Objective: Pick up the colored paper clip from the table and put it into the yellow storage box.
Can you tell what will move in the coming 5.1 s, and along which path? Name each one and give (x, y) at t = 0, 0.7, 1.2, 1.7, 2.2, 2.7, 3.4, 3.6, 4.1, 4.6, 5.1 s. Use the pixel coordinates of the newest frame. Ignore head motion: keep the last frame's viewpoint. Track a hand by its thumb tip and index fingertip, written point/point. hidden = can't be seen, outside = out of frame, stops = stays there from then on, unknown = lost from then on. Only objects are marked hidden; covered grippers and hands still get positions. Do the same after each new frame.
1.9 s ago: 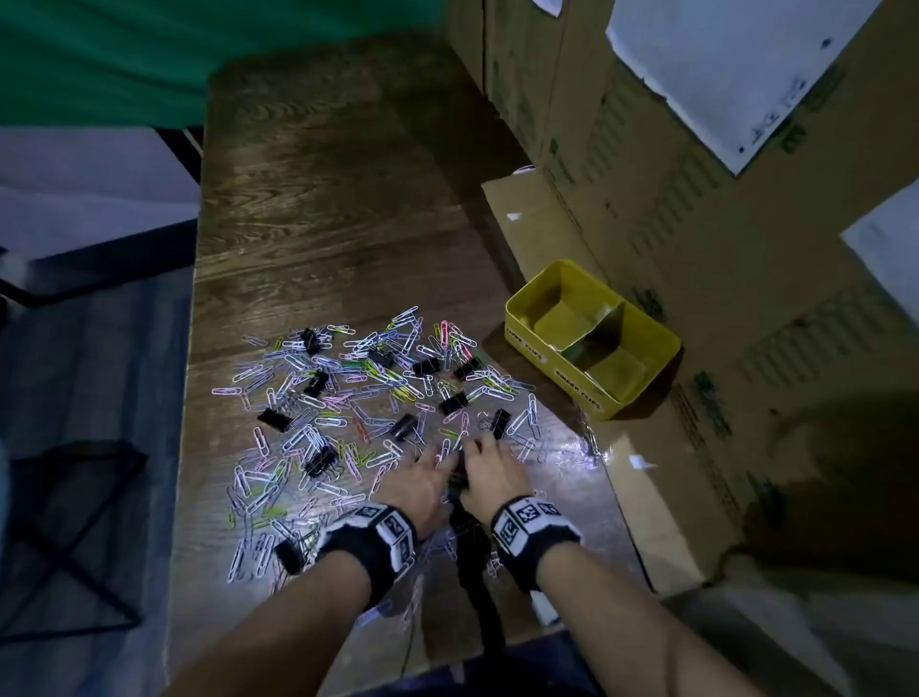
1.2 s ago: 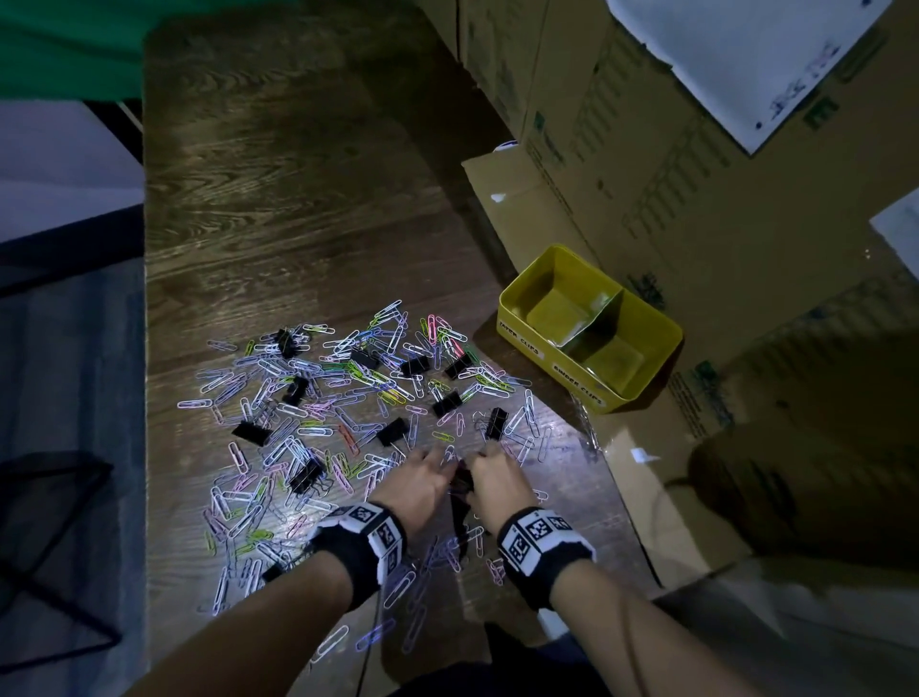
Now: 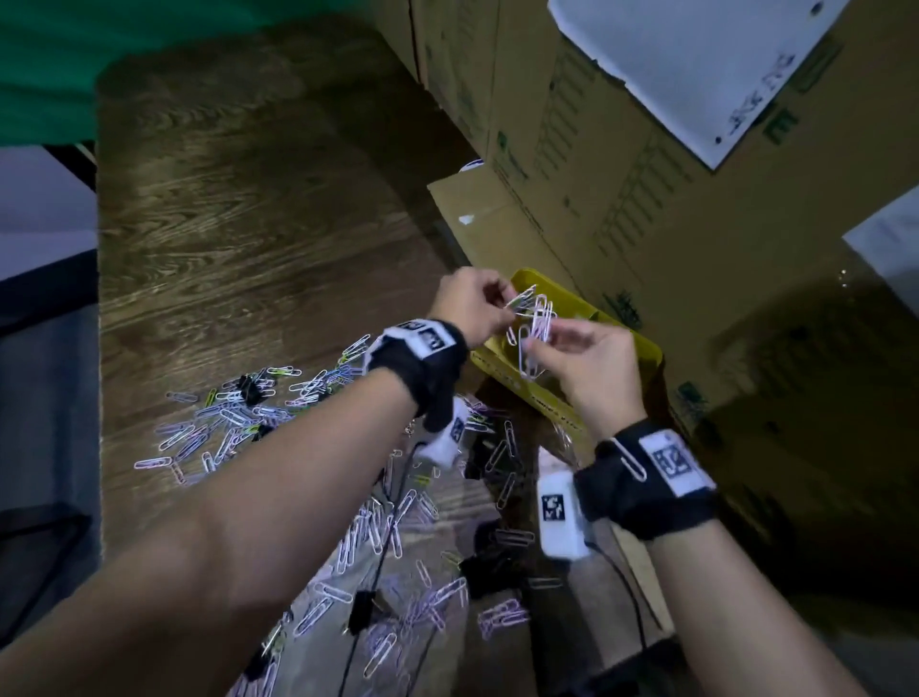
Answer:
bunch of colored paper clips: hidden hidden hidden hidden (479, 552) (453, 536) (494, 352) (530, 307) hidden hidden hidden
bunch of colored paper clips: hidden hidden hidden (493, 559) (488, 552) (477, 538) (524, 453) (547, 378) (502, 347) hidden hidden
black binder clip: (476, 460) (476, 460) (476, 460) (476, 460) (476, 460) (476, 460) (476, 460) (476, 451) (478, 429) (458, 441) (438, 453)
left hand: (509, 318)/(514, 306) (505, 578)/(504, 531) (431, 532)/(441, 493) (443, 629)/(436, 614) (473, 570)/(493, 510) (455, 542)/(453, 525) (505, 363)/(497, 351) (534, 326)/(523, 317) (500, 435)/(499, 410) (436, 468)/(441, 464) (492, 465)/(500, 418)
right hand: (519, 343)/(534, 328) (509, 386)/(503, 374) (507, 656)/(518, 657) (507, 584)/(515, 535) (486, 574)/(494, 511) (500, 541)/(490, 517) (525, 471)/(527, 460) (543, 393)/(547, 386) (508, 340)/(517, 332) (509, 615)/(522, 609) (505, 520)/(514, 474)

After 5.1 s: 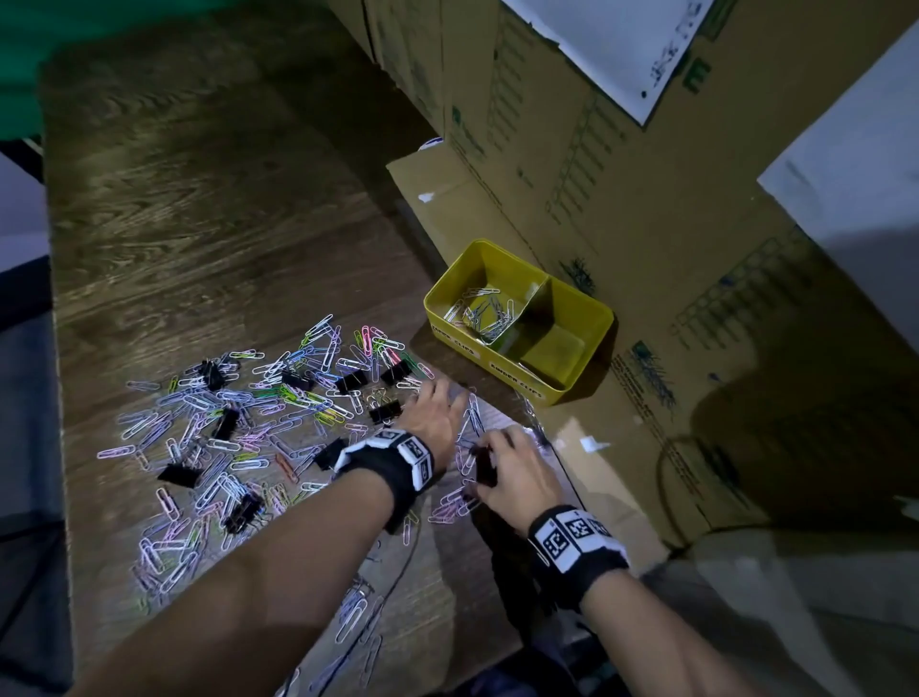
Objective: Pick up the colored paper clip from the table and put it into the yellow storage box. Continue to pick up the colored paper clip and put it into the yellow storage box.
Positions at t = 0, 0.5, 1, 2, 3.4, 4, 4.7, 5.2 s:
bunch of colored paper clips: (468, 460) (460, 484) (450, 488) (494, 316) (475, 351) hidden hidden hidden
bunch of colored paper clips: hidden hidden hidden hidden (434, 501) (421, 506) (421, 510) (409, 522)
black binder clip: (364, 417) (325, 427) stops
left hand: (456, 434)/(464, 389) (452, 475)/(464, 435) (428, 475)/(429, 461) (478, 306)/(474, 298) (379, 506)/(392, 494) (332, 580)/(353, 549) outside (385, 608)/(363, 621)
right hand: (469, 486)/(478, 441) (460, 507)/(474, 442) (465, 493)/(463, 463) (492, 307)/(502, 286) (436, 540)/(443, 465) (417, 557)/(422, 469) (415, 559)/(422, 471) (422, 556)/(421, 473)

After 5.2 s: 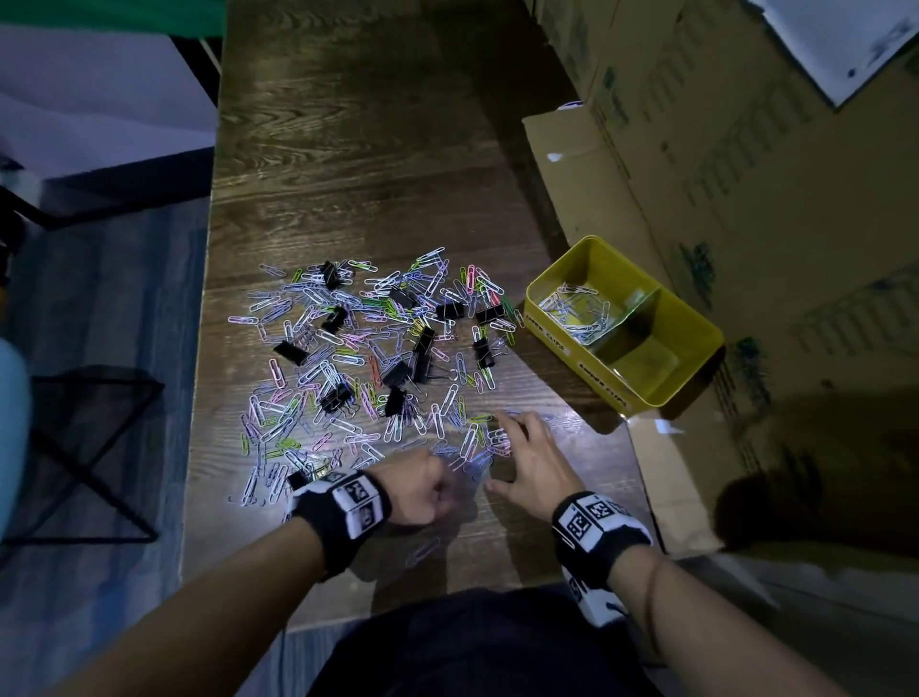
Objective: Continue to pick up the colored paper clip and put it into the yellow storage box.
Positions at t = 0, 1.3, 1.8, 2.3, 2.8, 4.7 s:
bunch of colored paper clips: (481, 443) (468, 446) (491, 412) (587, 268) (581, 296) hidden
left hand: (449, 506)/(429, 509) (455, 445)/(458, 438) (434, 402)/(432, 392) (571, 271)/(576, 264) (501, 316)/(511, 319) (459, 456)/(467, 435)
right hand: (483, 478)/(498, 407) (486, 452)/(486, 439) (489, 426)/(493, 413) (583, 276)/(590, 261) (579, 307)/(583, 274) (488, 450)/(484, 449)

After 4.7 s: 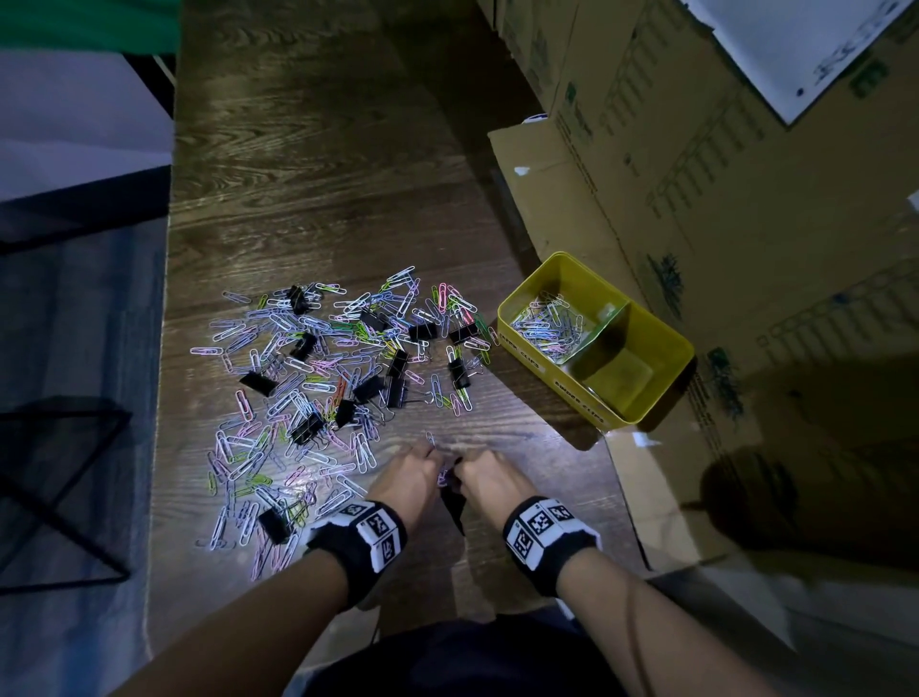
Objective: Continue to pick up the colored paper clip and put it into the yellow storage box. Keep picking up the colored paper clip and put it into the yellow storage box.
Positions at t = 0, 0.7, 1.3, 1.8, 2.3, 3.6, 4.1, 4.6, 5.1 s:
bunch of colored paper clips: (447, 473) (449, 463) (568, 307) (535, 317) hidden hidden hidden hidden hidden
bunch of colored paper clips: hidden hidden hidden hidden hidden (330, 503) (337, 495) (343, 488) (367, 500)
black binder clip: (274, 526) (274, 526) hidden hidden (287, 524) (228, 423) stops
left hand: (438, 483)/(446, 458) (425, 458)/(427, 456) (535, 318)/(551, 304) (406, 395)/(410, 398) (290, 546)/(292, 508) (272, 520)/(272, 485) (334, 534)/(330, 499) (344, 558)/(345, 557) (347, 512)/(365, 483)
right hand: (468, 474)/(463, 472) (460, 477)/(465, 475) (566, 315)/(565, 332) (545, 331)/(549, 317) (348, 499)/(329, 503) (378, 500)/(426, 454) (346, 521)/(375, 456) (357, 543)/(389, 462) (372, 522)/(374, 468)

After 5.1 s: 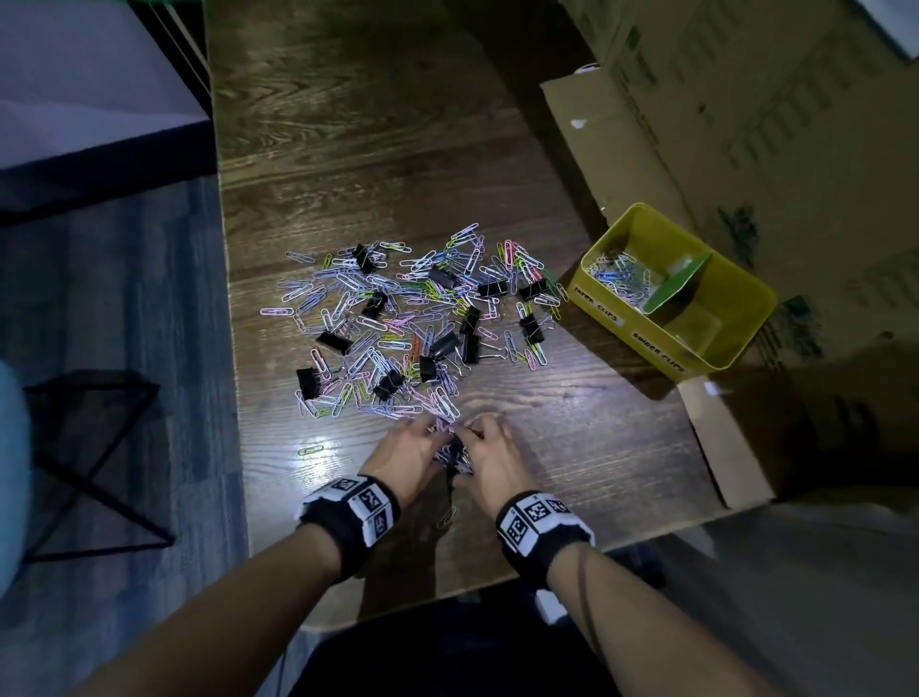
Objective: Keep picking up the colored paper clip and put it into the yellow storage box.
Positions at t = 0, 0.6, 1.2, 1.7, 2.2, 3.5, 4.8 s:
bunch of colored paper clips: (454, 451) (477, 424) (627, 310) (669, 224) hidden hidden hidden
bunch of colored paper clips: hidden (443, 424) (584, 258) (636, 258) hidden hidden hidden
bunch of colored paper clips: hidden hidden hidden hidden hidden (463, 437) (506, 393)
bunch of colored paper clips: hidden hidden hidden hidden hidden (447, 434) (452, 410)
left hand: (434, 462)/(447, 436) (438, 428)/(441, 412) (586, 268)/(591, 250) (618, 261)/(638, 258) (486, 363)/(500, 363) (438, 452)/(444, 428) (447, 422)/(451, 407)
right hand: (459, 472)/(456, 421) (492, 428)/(482, 406) (619, 328)/(633, 300) (668, 233)/(680, 220) (589, 263)/(585, 244) (457, 488)/(479, 406) (508, 408)/(512, 398)

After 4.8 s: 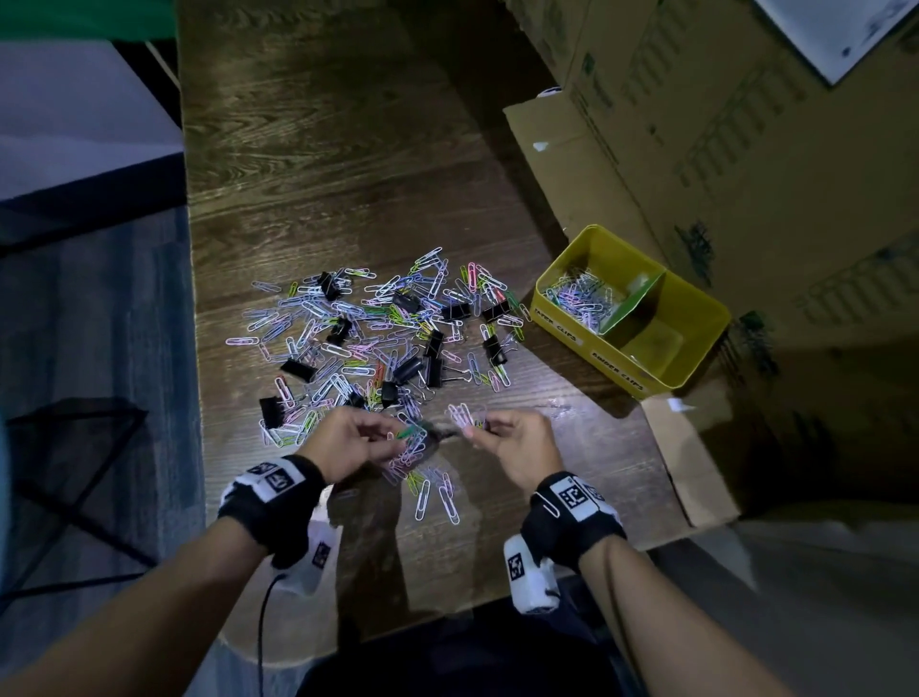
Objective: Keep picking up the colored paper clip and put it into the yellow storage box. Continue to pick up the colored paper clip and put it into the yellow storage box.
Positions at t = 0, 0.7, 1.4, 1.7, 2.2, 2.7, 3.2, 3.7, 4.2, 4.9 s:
bunch of colored paper clips: (462, 418) (609, 250) hidden hidden hidden hidden hidden hidden hidden hidden
bunch of colored paper clips: (409, 437) (590, 290) hidden hidden hidden hidden hidden hidden hidden hidden
bunch of colored paper clips: hidden hidden hidden hidden (400, 447) (403, 460) (405, 468) (411, 470) (404, 456) (512, 316)
bunch of colored paper clips: hidden hidden hidden hidden hidden (420, 470) (423, 473) (426, 472) (431, 451) (545, 344)
left hand: (404, 449)/(408, 433) (585, 303)/(587, 284) (332, 471)/(313, 480) (381, 491)/(378, 493) (369, 460)/(377, 425) (399, 493)/(404, 418) (402, 490)/(418, 434) (406, 473)/(415, 445) (393, 452)/(404, 445) (513, 328)/(513, 315)
right hand: (465, 433)/(468, 423) (611, 256)/(620, 250) (490, 368)/(488, 364) (416, 539)/(417, 530) (397, 490)/(420, 431) (415, 491)/(428, 431) (419, 485)/(422, 448) (432, 477)/(437, 467) (438, 463)/(442, 464) (537, 361)/(543, 342)

